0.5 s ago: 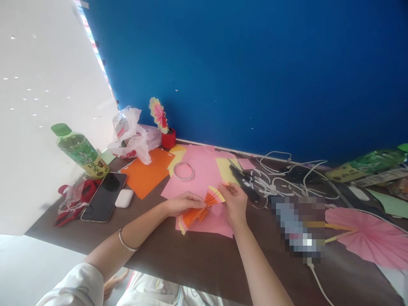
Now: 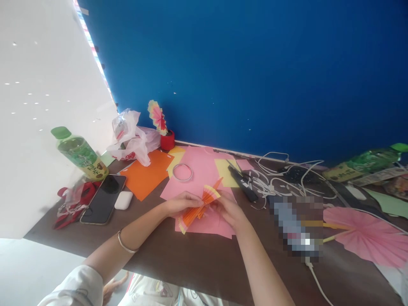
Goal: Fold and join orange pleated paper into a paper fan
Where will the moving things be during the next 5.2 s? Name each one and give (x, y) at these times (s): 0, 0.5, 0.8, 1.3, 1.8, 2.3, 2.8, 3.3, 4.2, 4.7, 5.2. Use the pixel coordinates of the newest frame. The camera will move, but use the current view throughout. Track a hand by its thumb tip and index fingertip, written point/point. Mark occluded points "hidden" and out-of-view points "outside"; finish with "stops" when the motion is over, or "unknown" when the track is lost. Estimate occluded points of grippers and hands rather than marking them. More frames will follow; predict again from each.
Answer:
orange pleated paper with yellow edges: (210, 195) (225, 187) (208, 201) (206, 206) (202, 200) (201, 200) (201, 197) (201, 196) (206, 193) stops
orange pleated paper with yellow edges: (192, 214) (191, 196) (193, 197) (194, 198) (193, 202) (193, 202) (193, 202) hidden hidden hidden hidden
left hand: (204, 204)/(205, 211) (196, 187)/(201, 191) (197, 187)/(203, 189) (198, 189)/(204, 192) (198, 189)/(205, 195) (199, 189)/(204, 195) (198, 190)/(203, 196) (199, 189)/(201, 200) (200, 214)/(210, 201) (203, 220)/(214, 192) (203, 215)/(214, 192)
right hand: (210, 192)/(209, 193) (220, 186)/(221, 186) (208, 199)/(208, 193) (204, 203)/(203, 197) (200, 200)/(198, 191) (199, 200)/(198, 191) (198, 198)/(198, 193) (197, 196)/(198, 194) (201, 194)/(204, 195) (210, 192)/(209, 188) (212, 192)/(212, 186)

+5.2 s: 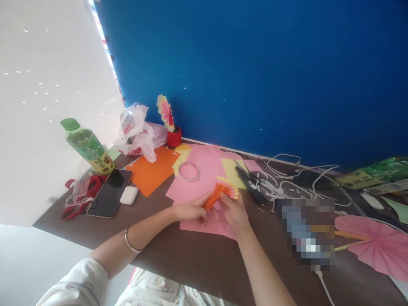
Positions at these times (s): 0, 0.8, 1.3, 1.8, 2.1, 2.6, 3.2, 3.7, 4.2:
orange pleated paper with yellow edges: (215, 195) (216, 190) (219, 193) (216, 197) (202, 206) (200, 206) (196, 204) (201, 204) (211, 204)
left hand: (210, 216)/(221, 193) (210, 197)/(214, 191) (209, 199)/(212, 200) (210, 200)/(212, 207) (212, 200)/(209, 210) (205, 201)/(202, 209) (203, 198)/(202, 206) (204, 193)/(205, 210) (204, 207)/(207, 213)
right hand: (220, 192)/(220, 186) (219, 192)/(224, 194) (215, 197)/(221, 178) (217, 193)/(220, 191) (211, 193)/(214, 194) (215, 211)/(218, 190) (214, 203)/(219, 193) (224, 194)/(227, 193) (231, 190)/(233, 190)

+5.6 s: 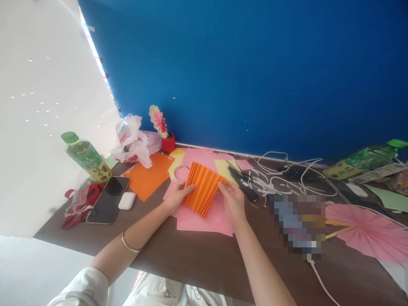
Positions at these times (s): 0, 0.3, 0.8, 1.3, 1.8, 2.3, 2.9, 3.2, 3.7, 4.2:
orange pleated paper with yellow edges: (204, 190) (205, 191) (206, 191) (206, 191) (204, 192) (204, 191) (203, 188) (206, 188) (210, 191) (215, 188)
left hand: (195, 185)/(198, 182) (200, 191)/(202, 184) (197, 189)/(197, 183) (198, 190)/(200, 183) (198, 198)/(206, 186) (203, 209)/(211, 193) (208, 205)/(212, 206) (206, 204)/(215, 201) (203, 200)/(199, 179) (202, 194)/(202, 187)
right hand: (219, 183)/(220, 179) (206, 189)/(207, 182) (210, 187)/(210, 183) (210, 187)/(209, 181) (209, 186)/(207, 183) (204, 189)/(201, 183) (204, 190)/(199, 188) (198, 194)/(201, 185) (206, 190)/(207, 183) (220, 188)/(220, 179)

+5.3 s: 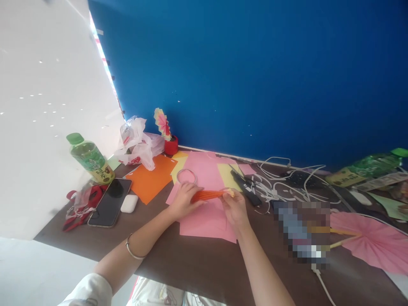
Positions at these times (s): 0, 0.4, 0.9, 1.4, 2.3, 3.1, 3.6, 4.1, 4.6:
orange pleated paper with yellow edges: (209, 195) (217, 197) (220, 193) (215, 193) (189, 189) (195, 210) (193, 215) (196, 203) (196, 203)
left hand: (205, 201)/(204, 190) (205, 198)/(204, 201) (205, 199)/(204, 195) (201, 198)/(200, 193) (190, 181)/(193, 181) (196, 189)/(198, 187) stops
right hand: (225, 192)/(226, 193) (210, 203)/(211, 191) (218, 194)/(219, 191) (232, 191)/(234, 191) (198, 213)/(189, 208) (200, 210)/(193, 210) (196, 214)/(195, 214) (201, 205)/(202, 207) (203, 204)/(202, 207)

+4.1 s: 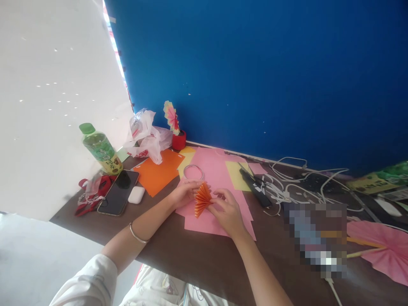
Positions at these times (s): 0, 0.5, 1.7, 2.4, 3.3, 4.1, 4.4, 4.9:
orange pleated paper with yellow edges: (203, 199) (203, 199) (210, 199) (209, 194) stops
left hand: (202, 183)/(206, 184) (202, 184)/(208, 184) (212, 214)/(218, 193) (207, 197)/(206, 189) (208, 199)/(207, 185) (209, 198)/(207, 188) (208, 198)/(207, 189) (208, 200)/(211, 182)
right hand: (208, 201)/(209, 204) (210, 200)/(209, 204) (214, 198)/(216, 203) (213, 198)/(216, 200) (218, 196)/(219, 197) (216, 196)/(218, 196) (217, 197)/(217, 200) (219, 195)/(220, 197)

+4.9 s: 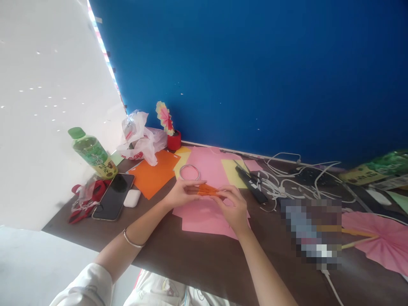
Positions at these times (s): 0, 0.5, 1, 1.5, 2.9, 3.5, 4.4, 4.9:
orange pleated paper with yellow edges: (207, 190) (209, 192) (209, 195) (207, 193) (202, 186) (202, 189) (197, 198) (203, 189)
left hand: (204, 200)/(206, 181) (204, 197)/(205, 185) (204, 197)/(205, 191) (200, 194)/(201, 189) (208, 193)/(208, 189) (201, 188)/(200, 182) (197, 184)/(197, 182) (193, 183)/(200, 179)
right hand: (214, 195)/(216, 196) (213, 195)/(220, 192) (210, 198)/(212, 197) (211, 197)/(212, 194) (213, 198)/(209, 197) (212, 197)/(207, 196) (204, 201)/(201, 203) (210, 194)/(210, 195)

